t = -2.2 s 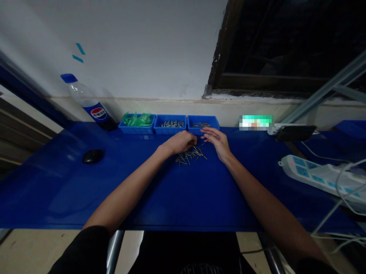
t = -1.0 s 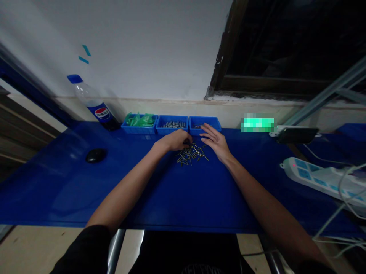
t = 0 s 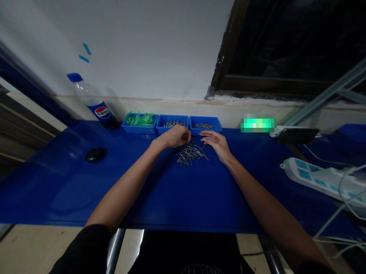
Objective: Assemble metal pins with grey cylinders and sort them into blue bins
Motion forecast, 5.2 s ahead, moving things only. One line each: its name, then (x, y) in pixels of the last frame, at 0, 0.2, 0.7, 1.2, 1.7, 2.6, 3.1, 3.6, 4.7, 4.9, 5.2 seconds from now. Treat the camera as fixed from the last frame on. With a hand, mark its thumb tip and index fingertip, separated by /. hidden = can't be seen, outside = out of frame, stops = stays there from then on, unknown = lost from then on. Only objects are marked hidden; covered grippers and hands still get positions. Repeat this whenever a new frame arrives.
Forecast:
left hand: (186, 143)/(189, 143) (186, 141)/(189, 141) (188, 139)/(190, 139) (190, 137)/(191, 137) (196, 136)/(196, 133) (188, 145)/(192, 145) (188, 143)/(189, 145) (191, 139)/(194, 140) unknown
right hand: (203, 139)/(202, 133) (203, 139)/(202, 134) (203, 140)/(201, 135) (202, 139)/(201, 136) (200, 140)/(200, 136) (204, 137)/(204, 128) (205, 137)/(204, 132) (200, 141)/(199, 138) (210, 133)/(209, 131) (209, 134)/(208, 132) (208, 135)/(206, 133)

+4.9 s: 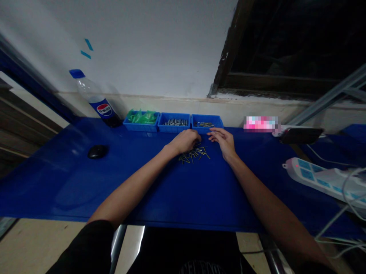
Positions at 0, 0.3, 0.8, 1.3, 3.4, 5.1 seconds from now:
left hand: (193, 142)/(202, 142) (196, 138)/(204, 136) (202, 132)/(201, 133) (192, 139)/(193, 139) (189, 140)/(195, 142) unknown
right hand: (211, 132)/(210, 130) (210, 133)/(208, 131) (203, 140)/(203, 136) (207, 135)/(204, 133) (208, 134)/(204, 127) (210, 132)/(209, 126)

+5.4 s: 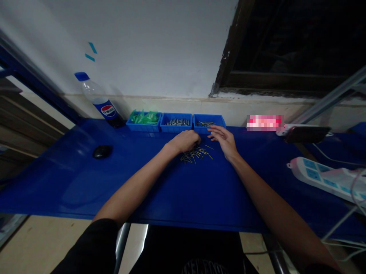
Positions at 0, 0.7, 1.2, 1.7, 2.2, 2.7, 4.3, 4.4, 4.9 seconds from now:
thin metal pin: hidden (198, 143) (200, 136) (202, 135) hidden hidden hidden hidden hidden
right hand: (211, 132)/(210, 127) (209, 134)/(208, 130) (205, 138)/(205, 135) (206, 138)/(205, 135) (203, 137)/(204, 123) (208, 135)/(207, 130) (216, 131)/(212, 125) stops

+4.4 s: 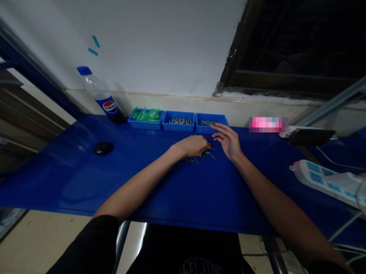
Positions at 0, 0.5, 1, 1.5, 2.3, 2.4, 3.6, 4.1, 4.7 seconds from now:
thin metal pin: hidden (204, 142) (205, 137) (209, 136) hidden hidden hidden hidden hidden
left hand: (205, 148)/(211, 152) (198, 141)/(202, 144) (203, 139)/(206, 133) (203, 143)/(203, 143) (205, 149)/(206, 154) (205, 149)/(206, 153) (205, 133)/(204, 132) (204, 138)/(203, 138) (210, 155)/(214, 154)
right hand: (220, 131)/(216, 126) (220, 130)/(216, 127) (210, 138)/(208, 136) (216, 132)/(213, 132) (218, 133)/(215, 126) (218, 132)/(215, 126) (212, 137)/(210, 134) (213, 135)/(211, 136) (219, 131)/(216, 126)

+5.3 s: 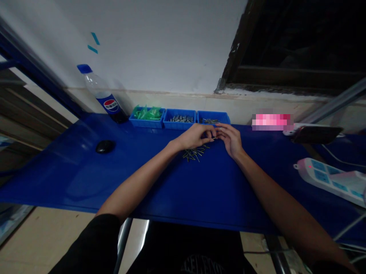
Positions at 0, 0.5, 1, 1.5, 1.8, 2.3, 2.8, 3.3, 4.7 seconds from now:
long metal pin: (212, 138) (207, 132) (207, 133) (208, 124) hidden hidden hidden hidden hidden
thin metal pin: hidden hidden hidden hidden hidden hidden hidden (197, 140) (205, 134)
left hand: (212, 140)/(217, 138) (210, 133)/(205, 132) (210, 127)/(201, 135) (194, 135)/(194, 136) (191, 143)/(196, 142) (192, 144)/(195, 143) (193, 144)/(196, 143) (192, 142)/(197, 141) (201, 132)/(203, 128)
right hand: (220, 129)/(217, 126) (216, 131)/(213, 128) (213, 135)/(211, 131) (216, 128)/(213, 124) (214, 131)/(212, 123) (216, 130)/(212, 126) (216, 131)/(212, 126) (216, 130)/(213, 126) (208, 137)/(207, 132)

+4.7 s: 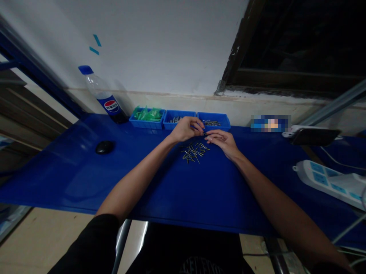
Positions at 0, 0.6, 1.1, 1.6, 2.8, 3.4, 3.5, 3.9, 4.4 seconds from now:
thin metal pin: hidden hidden hidden hidden hidden (197, 138) (200, 136) (204, 137) hidden
left hand: (201, 134)/(203, 129) (191, 142)/(195, 135) (187, 143)/(195, 139) (195, 137)/(201, 132) (194, 144)/(199, 144) (193, 139)/(196, 140) (196, 138)/(199, 137) (204, 138)/(204, 134) (197, 143)/(201, 142)
right hand: (208, 138)/(207, 134) (213, 134)/(210, 128) (214, 134)/(211, 126) (213, 134)/(210, 129) (215, 133)/(211, 127) (216, 132)/(211, 128) (215, 133)/(211, 128) (209, 139)/(206, 135) (215, 133)/(212, 124)

